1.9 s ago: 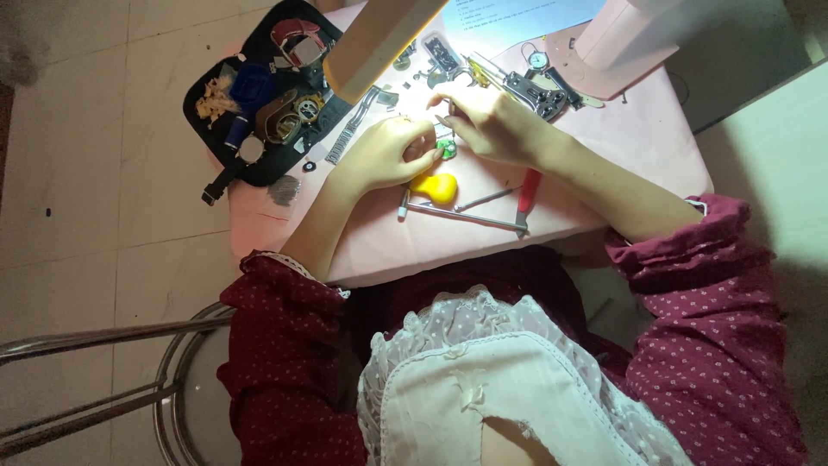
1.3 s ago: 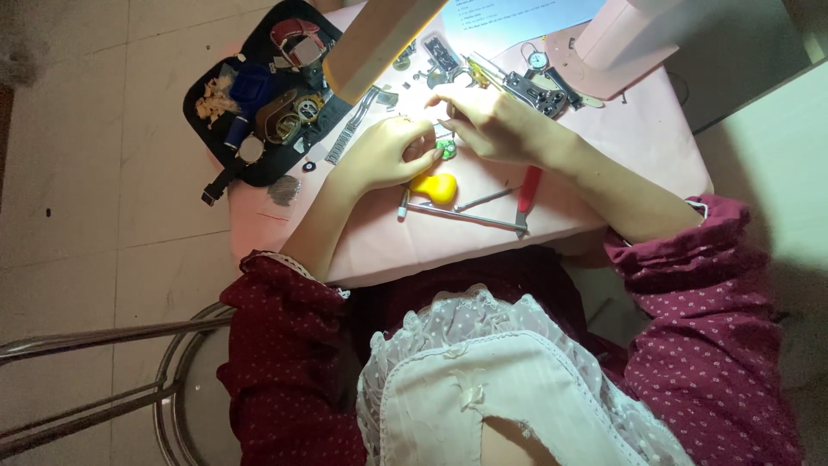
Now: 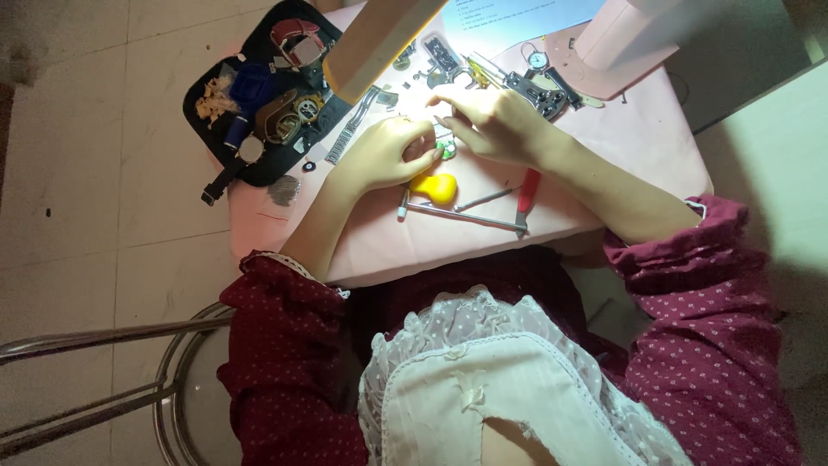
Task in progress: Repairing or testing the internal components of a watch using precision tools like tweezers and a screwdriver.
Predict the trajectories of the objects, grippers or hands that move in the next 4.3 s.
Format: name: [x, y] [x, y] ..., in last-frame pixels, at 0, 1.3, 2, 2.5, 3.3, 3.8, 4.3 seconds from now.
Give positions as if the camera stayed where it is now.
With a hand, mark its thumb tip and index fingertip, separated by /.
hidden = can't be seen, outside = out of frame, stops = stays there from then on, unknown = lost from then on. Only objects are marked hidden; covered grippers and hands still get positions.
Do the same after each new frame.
right hand: [451, 115]/[433, 102] [448, 115]/[425, 81] [450, 114]/[429, 82] [448, 116]/[427, 92] [450, 117]/[424, 88] [445, 118]/[420, 89] [448, 129]/[422, 95]

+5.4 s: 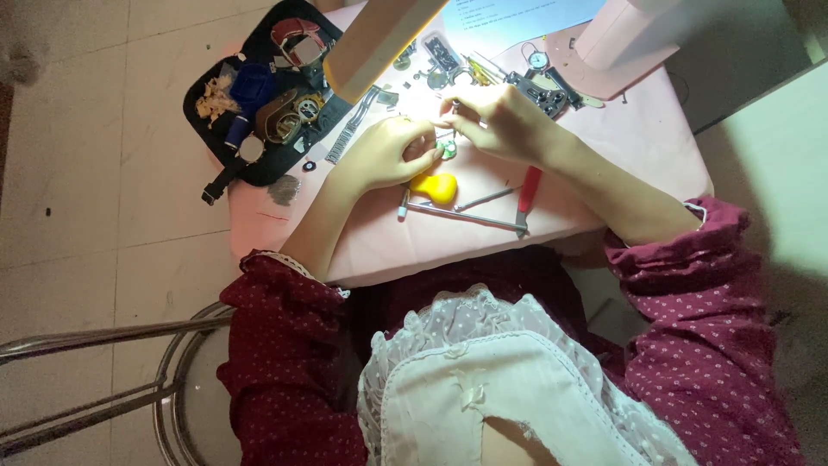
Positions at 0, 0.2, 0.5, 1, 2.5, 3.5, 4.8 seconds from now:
thin metal precision screwdriver: [453, 110] [454, 106] [446, 101] [441, 98] [440, 94] [442, 94] [449, 102]
right hand: [446, 121]/[446, 114] [449, 117]/[433, 79] [452, 116]/[432, 85] [448, 115]/[425, 87] [445, 130]/[428, 77] [458, 121]/[457, 121] [449, 114]/[458, 104]

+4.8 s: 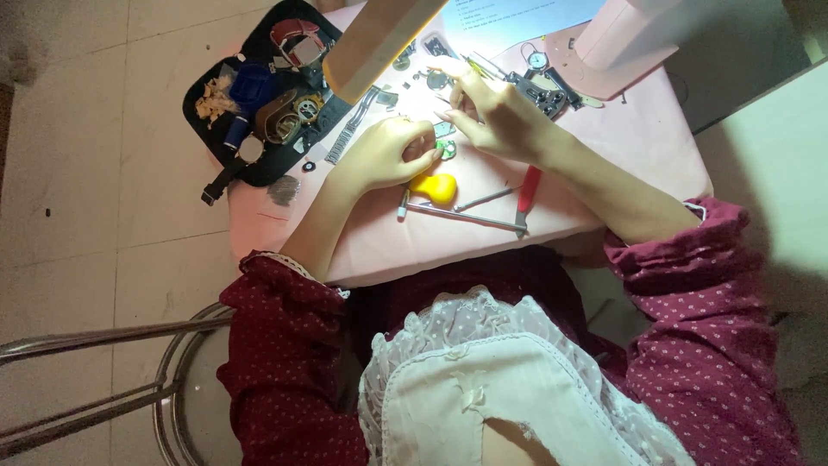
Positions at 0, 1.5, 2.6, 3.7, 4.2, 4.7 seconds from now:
right hand: [449, 114]/[458, 104] [439, 123]/[452, 116] [436, 122]/[449, 118] [439, 122]/[448, 118] [443, 122]/[450, 119] [439, 122]/[444, 121]

